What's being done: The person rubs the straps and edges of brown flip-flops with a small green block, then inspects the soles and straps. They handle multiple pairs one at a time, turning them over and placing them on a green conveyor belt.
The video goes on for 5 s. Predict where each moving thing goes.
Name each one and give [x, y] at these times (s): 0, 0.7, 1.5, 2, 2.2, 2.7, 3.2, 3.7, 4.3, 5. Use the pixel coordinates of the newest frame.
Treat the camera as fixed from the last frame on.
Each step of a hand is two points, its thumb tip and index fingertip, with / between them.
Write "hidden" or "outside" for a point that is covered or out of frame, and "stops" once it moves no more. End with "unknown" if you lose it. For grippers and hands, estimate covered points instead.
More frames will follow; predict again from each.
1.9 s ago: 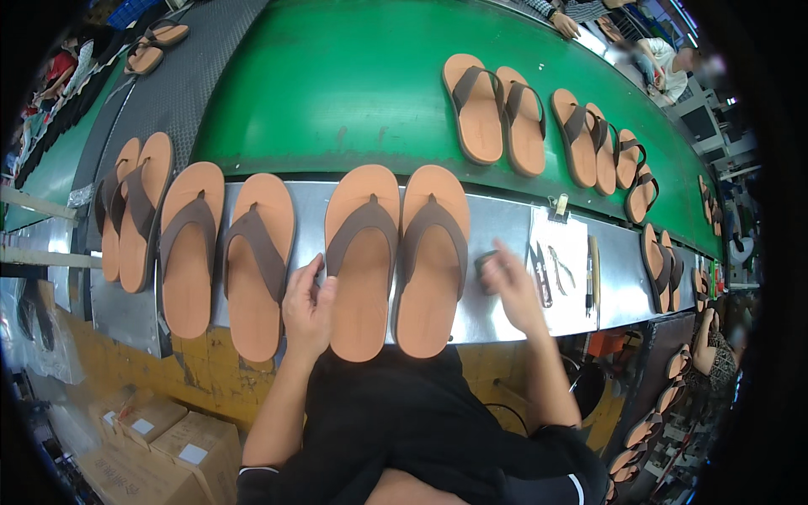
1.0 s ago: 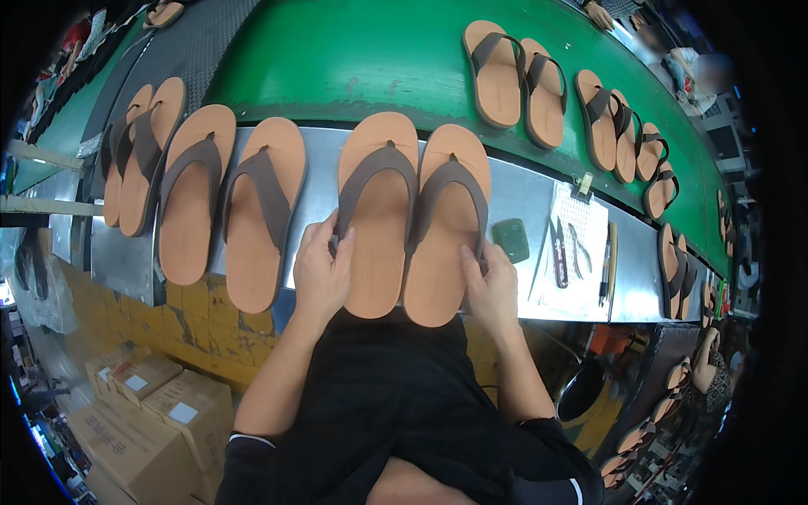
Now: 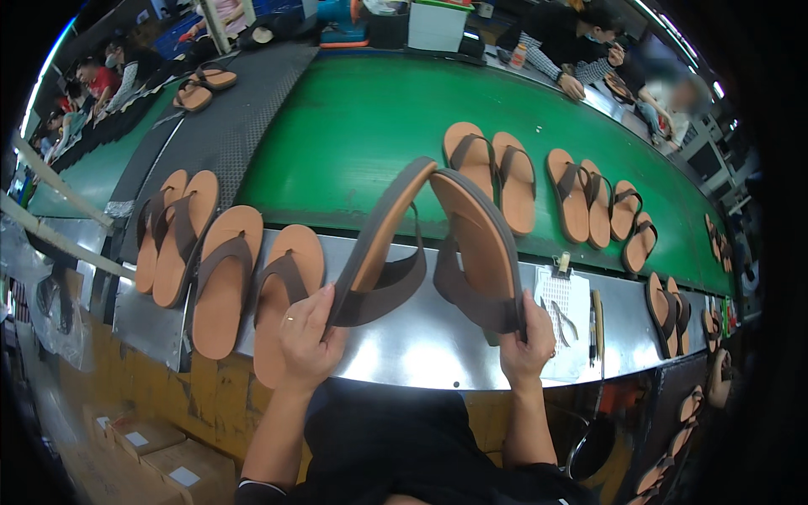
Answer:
brown flip-flop, left foot: [379, 252] [388, 295] [378, 299] [370, 300] [371, 302] [373, 284] [372, 285] [374, 285] [382, 287] [371, 286]
brown flip-flop, right foot: [480, 252] [440, 298] [460, 300] [467, 305] [467, 308] [453, 292] [455, 293] [456, 292] [453, 291] [424, 283]
left hand: [337, 319]/[330, 286] [373, 324]/[399, 315] [363, 336]/[408, 323] [346, 333]/[409, 349] [347, 333]/[406, 351] [356, 305]/[401, 316] [356, 312]/[401, 319] [356, 309]/[401, 316] [387, 315]/[413, 316] [388, 331]/[400, 305]
right hand: [504, 317]/[524, 291] [435, 320]/[409, 318] [466, 332]/[420, 325] [477, 327]/[441, 359] [478, 325]/[441, 358] [445, 304]/[426, 317] [451, 306]/[426, 318] [448, 307]/[429, 318] [451, 315]/[416, 319] [427, 311]/[408, 298]

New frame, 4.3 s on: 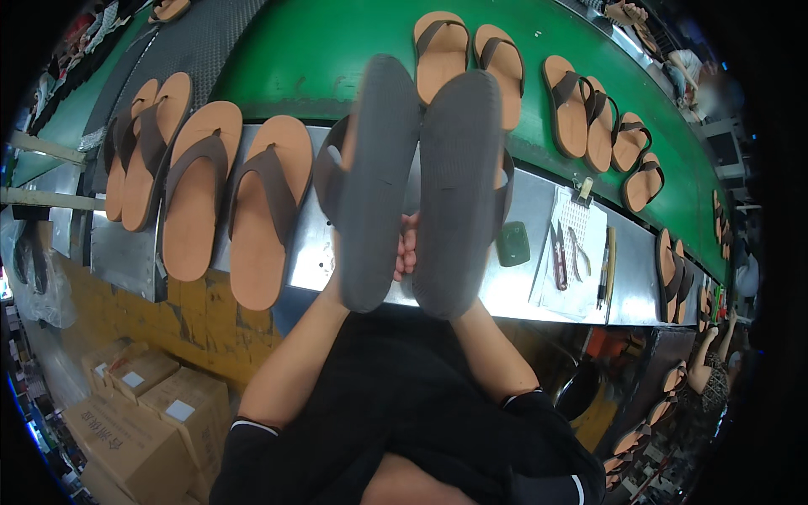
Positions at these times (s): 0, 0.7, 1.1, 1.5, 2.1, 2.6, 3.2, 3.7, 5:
brown flip-flop, left foot: [372, 184] [356, 185] [310, 141] [381, 138] [390, 154] [383, 140] [389, 130] [392, 140] [331, 174]
brown flip-flop, right foot: [457, 193] [421, 182] [379, 132] [439, 134] [438, 152] [442, 140] [451, 127] [456, 135] [538, 140]
left hand: [377, 217]/[407, 220] [377, 236]/[392, 206] [339, 213]/[321, 163] [452, 295]/[356, 203] [439, 279]/[382, 195] [414, 225]/[392, 164] [417, 235]/[382, 160] [372, 288]/[321, 223] [324, 213]/[272, 183]
right hand: [452, 222]/[411, 223] [425, 213]/[403, 197] [406, 223]/[431, 144] [465, 174]/[410, 166] [445, 185]/[395, 177] [447, 159]/[373, 164] [455, 165]/[374, 162] [467, 246]/[419, 195] [496, 207]/[609, 190]

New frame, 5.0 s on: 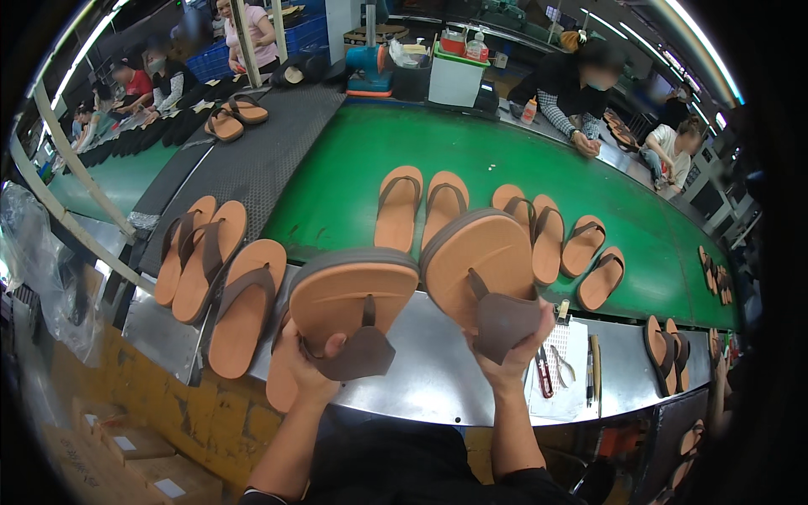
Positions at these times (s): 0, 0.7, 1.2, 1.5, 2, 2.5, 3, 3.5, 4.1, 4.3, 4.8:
brown flip-flop, left foot: [350, 309] [363, 334] [397, 344] [400, 397] [400, 397] [400, 397] [400, 397] [400, 397] [400, 397] [400, 397] hidden
brown flip-flop, right foot: [486, 280] [450, 334] [460, 332] [433, 334] [450, 344] stops
second brown flip-flop, left foot: [246, 307] [246, 307] [246, 307] [246, 307] [264, 269] [332, 318] [344, 339] [342, 304] [380, 261] [372, 255] [373, 266]
second brown flip-flop, right foot: [283, 366] [283, 366] [283, 366] [283, 366] [337, 300] [383, 311] [441, 342] [446, 307] [495, 284] [482, 274] [442, 272]
left hand: [343, 335]/[309, 311] [347, 347]/[394, 349] [385, 359]/[378, 345] [300, 345]/[273, 319] [301, 333]/[267, 307] [330, 345]/[289, 281] [294, 352]/[374, 352] [298, 311]/[365, 293] [333, 268]/[421, 272] [319, 265]/[402, 267] [396, 384]/[379, 284]
right hand: [465, 333]/[545, 302] [500, 361]/[405, 357] [462, 360]/[471, 337] [451, 363]/[472, 330] [318, 384]/[366, 316] [384, 327]/[368, 317] [443, 356]/[395, 349] [456, 332]/[398, 329] [501, 300]/[437, 296] [488, 301]/[433, 288] [404, 298]/[395, 285]

